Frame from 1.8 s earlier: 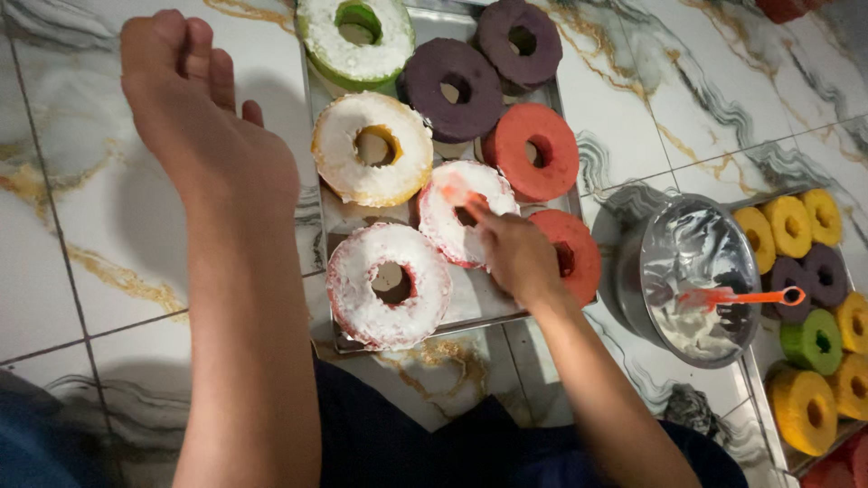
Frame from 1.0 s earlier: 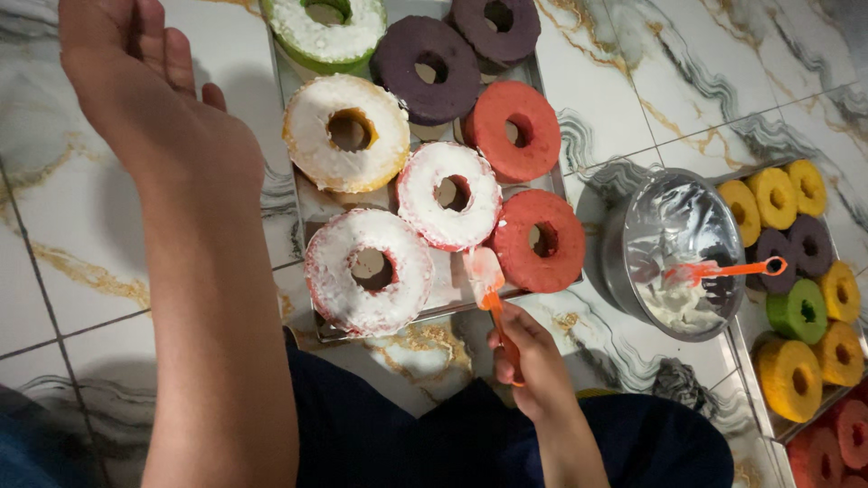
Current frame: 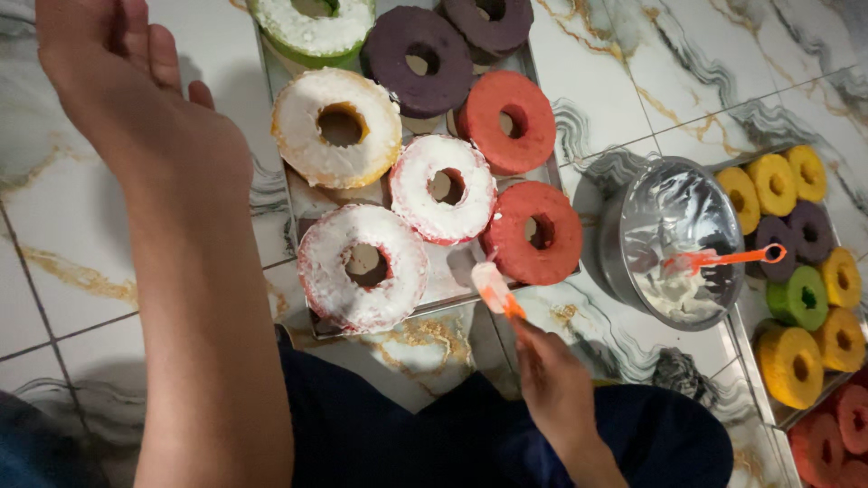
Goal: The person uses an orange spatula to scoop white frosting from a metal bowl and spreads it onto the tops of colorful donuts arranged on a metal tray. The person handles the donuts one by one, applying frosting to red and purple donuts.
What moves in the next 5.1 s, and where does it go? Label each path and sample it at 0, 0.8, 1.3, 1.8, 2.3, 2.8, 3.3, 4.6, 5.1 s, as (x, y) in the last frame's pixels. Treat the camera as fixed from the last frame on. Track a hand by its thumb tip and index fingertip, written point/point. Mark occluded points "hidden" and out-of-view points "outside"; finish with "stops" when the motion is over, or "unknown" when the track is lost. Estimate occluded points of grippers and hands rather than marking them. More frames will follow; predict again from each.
orange spatula with frosted blade: (510, 306) (495, 229) (497, 224) (458, 204) (528, 240) (498, 209) (481, 242) (719, 261) (627, 298)
left hand: (75, 1)/outside (95, 8)/(112, 17) (94, 11)/(109, 14) (88, 1)/(112, 7) (94, 11)/(107, 9) (88, 0)/(95, 1) outside/(100, 7) (405, 106)/(399, 100) (441, 309)/(447, 293)
right hand: (519, 347)/(516, 320) (501, 263)/(499, 234) (499, 259)/(498, 227) (468, 246)/(464, 219) (552, 288)/(529, 248) (506, 239)/(497, 209) (484, 284)/(484, 249) (732, 275)/(727, 265) (649, 307)/(640, 302)

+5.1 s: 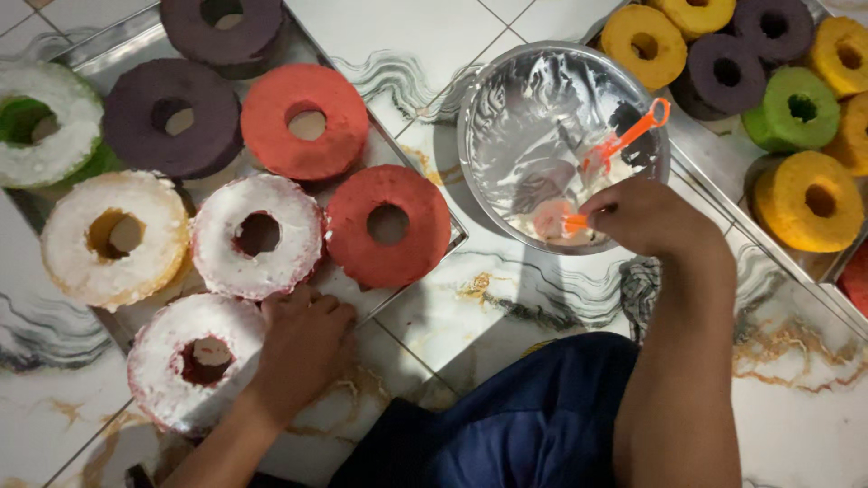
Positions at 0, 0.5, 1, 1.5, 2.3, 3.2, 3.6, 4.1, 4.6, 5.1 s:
orange spatula with frosted blade: (574, 222) (551, 205) (508, 151) (355, 228) (325, 293) (298, 259) (414, 260) (592, 225) (571, 223) (472, 218)
left hand: (351, 343)/(353, 321) (325, 331)/(331, 327) (232, 320)/(213, 303) outside outside outside outside outside outside outside
right hand: (599, 224)/(592, 218) (586, 210)/(563, 197) (525, 210)/(510, 152) (381, 246)/(368, 230) (357, 300)/(340, 290) (334, 276)/(310, 260) (446, 270)/(433, 254) (623, 224)/(611, 226) (597, 228)/(587, 217) (490, 241)/(478, 223)

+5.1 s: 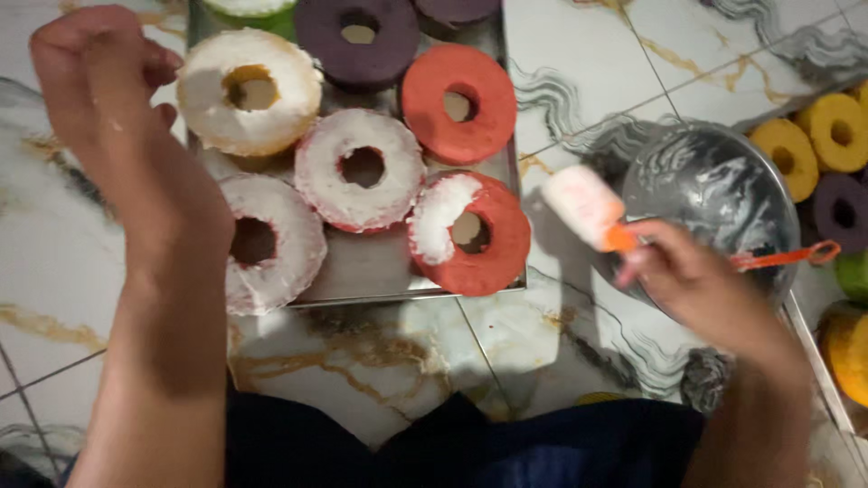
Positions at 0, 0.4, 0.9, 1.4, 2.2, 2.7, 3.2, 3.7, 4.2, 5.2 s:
orange spatula with frosted blade: (616, 236) (502, 296) (480, 279) (470, 247) (524, 286) (497, 206) (696, 259) (676, 294) (683, 281) (484, 213)
left hand: (126, 53)/(129, 57) (80, 37)/(85, 40) (91, 40)/(97, 50) (80, 28)/(102, 37) (107, 33)/(118, 25) (173, 55)/(179, 46) (195, 56)/(200, 48) (190, 48)/(191, 50) (136, 45)/(155, 49) outside
right hand: (631, 259)/(616, 243) (527, 323)/(513, 307) (507, 311)/(494, 291) (494, 278)/(483, 260) (542, 321)/(533, 300) (526, 244)/(502, 216) (717, 268)/(713, 269) (705, 305)/(697, 305) (713, 300)/(695, 288) (508, 255)/(510, 234)

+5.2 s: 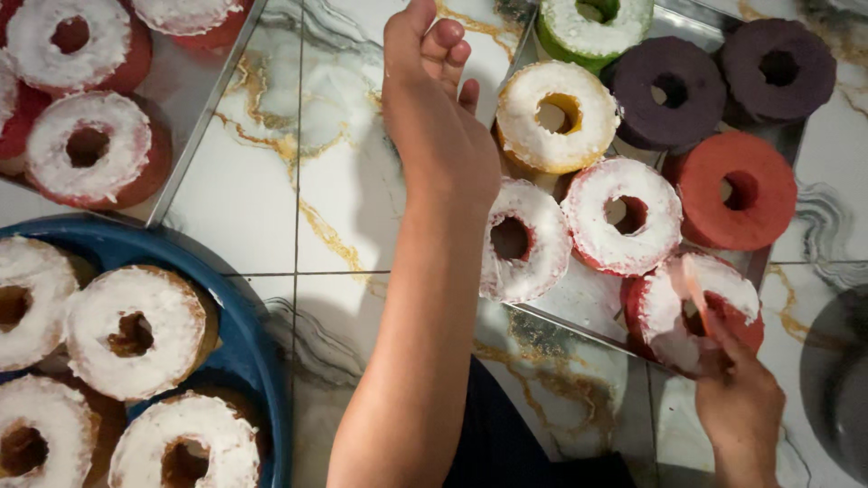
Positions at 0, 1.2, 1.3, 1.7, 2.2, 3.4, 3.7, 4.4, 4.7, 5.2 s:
orange spatula with frosted blade: (700, 301) (709, 313) (692, 327) (707, 375) (761, 397) outside (714, 376) (692, 376) (736, 334) (741, 364)
left hand: (414, 13)/(428, 22) (433, 22)/(447, 43) (434, 25)/(448, 47) (435, 35)/(446, 45) (431, 52)/(444, 63) (447, 66)/(463, 77) (450, 69)/(458, 82) (458, 57)/(465, 75) (449, 58)/(461, 75) (462, 66)/(472, 80)
right hand: (714, 351)/(723, 332) (716, 350)/(713, 314) (703, 365)/(701, 331) (717, 420)/(711, 386) (792, 439)/(785, 410) outside (711, 418)/(713, 385) (700, 419)/(706, 383) (727, 361)/(734, 329) (718, 401)/(734, 368)

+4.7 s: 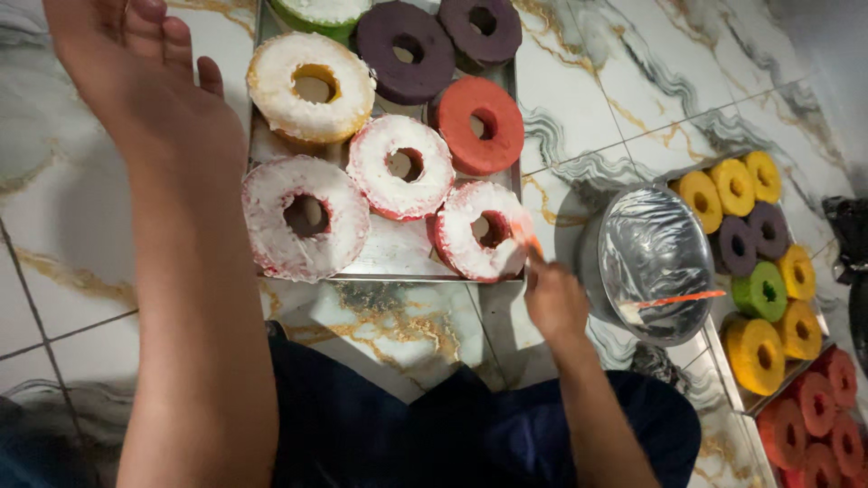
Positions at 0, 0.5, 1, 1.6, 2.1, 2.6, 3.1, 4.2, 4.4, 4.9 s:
orange spatula with frosted blade: (529, 244) (537, 269) (514, 280) (482, 244) (544, 234) (449, 283) (500, 272) (729, 236) (751, 255) (646, 249)
metal tray of eight colorful donuts, some frosted: (395, 127) (395, 127) (395, 127) (395, 127) (395, 127) (395, 127) (395, 127) (395, 127) (395, 127) outside
left hand: outside/(112, 4) outside/(144, 12) outside outside outside outside (451, 184)/(439, 187) (281, 58)/(252, 13) (423, 140)/(422, 127) (392, 139)/(384, 132)
right hand: (528, 269)/(527, 240) (528, 305)/(534, 274) (503, 312)/(511, 275) (490, 278)/(478, 255) (542, 272)/(545, 235) (459, 337)/(459, 296) (496, 323)/(501, 284) (704, 269)/(724, 244) (731, 278)/(751, 258) (653, 262)/(650, 251)

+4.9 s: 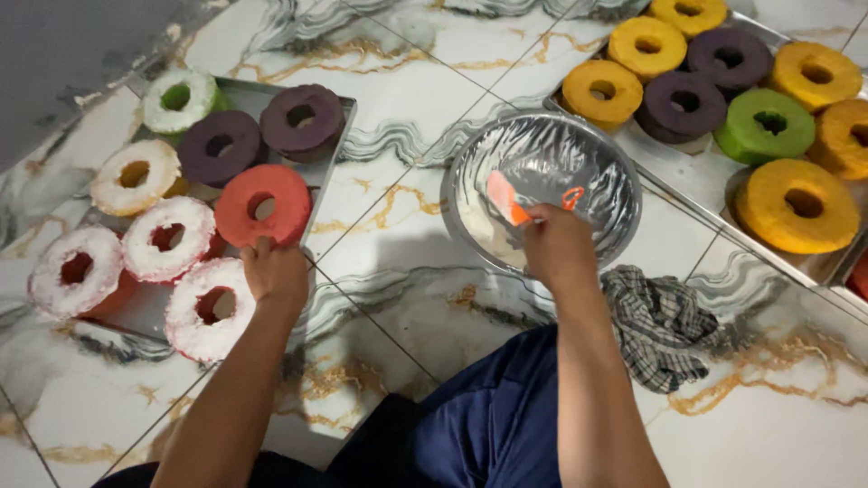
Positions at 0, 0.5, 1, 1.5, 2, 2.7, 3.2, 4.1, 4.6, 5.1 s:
orange spatula with frosted blade: (517, 213) (488, 239) (502, 220) (450, 212) (475, 212) (293, 266) (295, 259) (309, 285) (557, 228) (524, 235)
metal tray of eight colorful donuts, some frosted: (201, 211) (222, 237) (236, 235) (234, 242) (242, 248) stops
left hand: (292, 262)/(291, 260) (297, 320)/(296, 307) (301, 344)/(297, 330) (324, 335)/(321, 321) (291, 298)/(282, 269) outside outside/(4, 303) (8, 318)/(26, 309) (95, 308)/(98, 298) (101, 304)/(100, 293)
right hand: (529, 220)/(528, 210) (502, 246)/(493, 238) (518, 227)/(512, 218) (474, 243)/(465, 217) (491, 244)/(487, 230) (309, 287)/(295, 271) (308, 277)/(301, 265) (326, 291)/(325, 281) (569, 240)/(574, 231) (533, 227)/(540, 237)

